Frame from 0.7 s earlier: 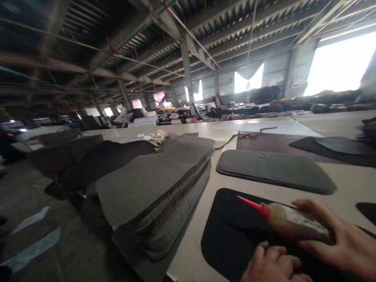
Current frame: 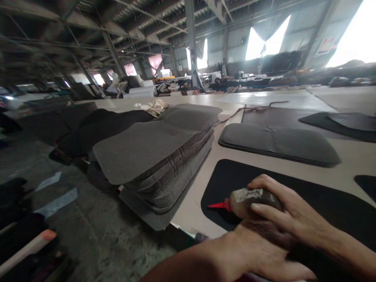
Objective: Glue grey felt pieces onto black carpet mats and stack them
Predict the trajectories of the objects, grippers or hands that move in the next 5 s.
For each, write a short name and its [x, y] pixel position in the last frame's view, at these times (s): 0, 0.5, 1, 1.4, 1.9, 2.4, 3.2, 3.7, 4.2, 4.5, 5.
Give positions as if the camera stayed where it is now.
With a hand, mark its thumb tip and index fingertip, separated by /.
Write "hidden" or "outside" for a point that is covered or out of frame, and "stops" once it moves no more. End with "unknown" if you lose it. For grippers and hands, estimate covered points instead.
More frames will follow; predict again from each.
glue bottle with red nozzle: [250, 203] [244, 206] [241, 192] [240, 168] [248, 156] [319, 167] outside outside hidden hidden [315, 250]
left hand: [322, 280]/[315, 232] [321, 279]/[308, 240] [325, 281]/[306, 240] outside/[303, 236] outside/[303, 237] [315, 273]/[305, 236] [282, 236]/[276, 208] [269, 216]/[252, 183] [270, 217]/[252, 186] [253, 191]/[248, 179] [248, 178]/[245, 174]
right hand: [254, 203]/[251, 193] [246, 204]/[243, 198] [243, 190]/[241, 185] [242, 165]/[240, 160] [246, 152]/[247, 149] [315, 161]/[314, 158] outside outside unknown

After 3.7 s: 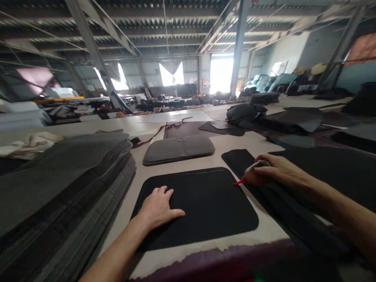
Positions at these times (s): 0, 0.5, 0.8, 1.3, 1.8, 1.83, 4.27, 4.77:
glue bottle with red nozzle: [257, 174] [292, 220] [266, 220] [191, 219] [159, 218] [159, 217] hidden hidden
left hand: [185, 212]/[173, 191] [185, 212]/[173, 193] [171, 198]/[169, 189] [166, 189]/[166, 186] stops
right hand: [257, 168]/[255, 166] [292, 214]/[287, 206] [266, 217]/[262, 207] [191, 215]/[190, 210] [159, 216]/[159, 210] [159, 215]/[159, 209] unknown

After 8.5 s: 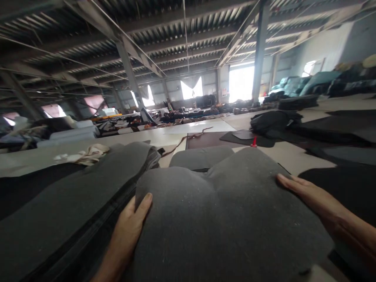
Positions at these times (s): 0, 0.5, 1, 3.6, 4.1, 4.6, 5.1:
grey felt piece: [220, 219] [211, 205] [214, 223] [224, 225] [223, 224] [215, 219] [215, 219]
left hand: [153, 194]/[152, 193] [155, 199]/[156, 193] [162, 206]/[158, 207] [168, 215]/[165, 213] [164, 215]/[162, 208] [172, 210]/[174, 207] [213, 213]/[206, 194]
right hand: [274, 177]/[271, 179] [275, 187]/[274, 188] [270, 205]/[281, 214] unknown

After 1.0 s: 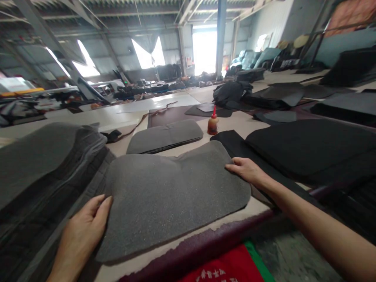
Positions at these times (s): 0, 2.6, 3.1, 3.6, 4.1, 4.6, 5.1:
grey felt piece: [176, 196] [188, 194] [187, 193] [177, 192] stops
left hand: [114, 198]/[109, 200] [128, 203]/[126, 202] [123, 204]/[120, 198] [130, 197]/[133, 193] [178, 186]/[170, 171] [175, 184]/[163, 171] [186, 178]/[182, 165]

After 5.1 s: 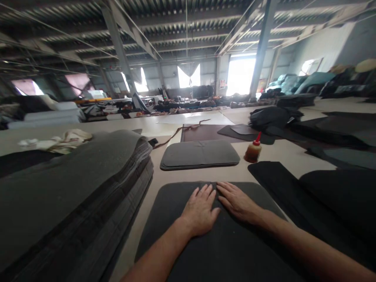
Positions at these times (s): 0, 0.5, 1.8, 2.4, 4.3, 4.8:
grey felt piece: [214, 226] [214, 226] [214, 226] [214, 226] [214, 226] [214, 121]
left hand: [221, 209]/[217, 191] [216, 210]/[204, 182] [218, 206]/[207, 187] [219, 207]/[208, 187] unknown
right hand: [219, 197]/[215, 188] [219, 189]/[219, 180] [239, 197]/[248, 183] outside/[245, 242] unknown

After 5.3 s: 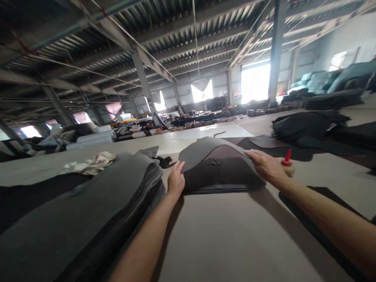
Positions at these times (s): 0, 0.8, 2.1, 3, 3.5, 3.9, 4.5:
grey felt piece: [214, 146] [216, 171] [213, 175] stops
left hand: [182, 171]/[184, 163] [185, 185]/[181, 180] [208, 247]/[205, 229] [211, 251]/[206, 232] [211, 252]/[205, 232] [211, 252]/[205, 232] [214, 253]/[209, 234]
right hand: [256, 159]/[245, 154] [255, 182]/[245, 176] unknown

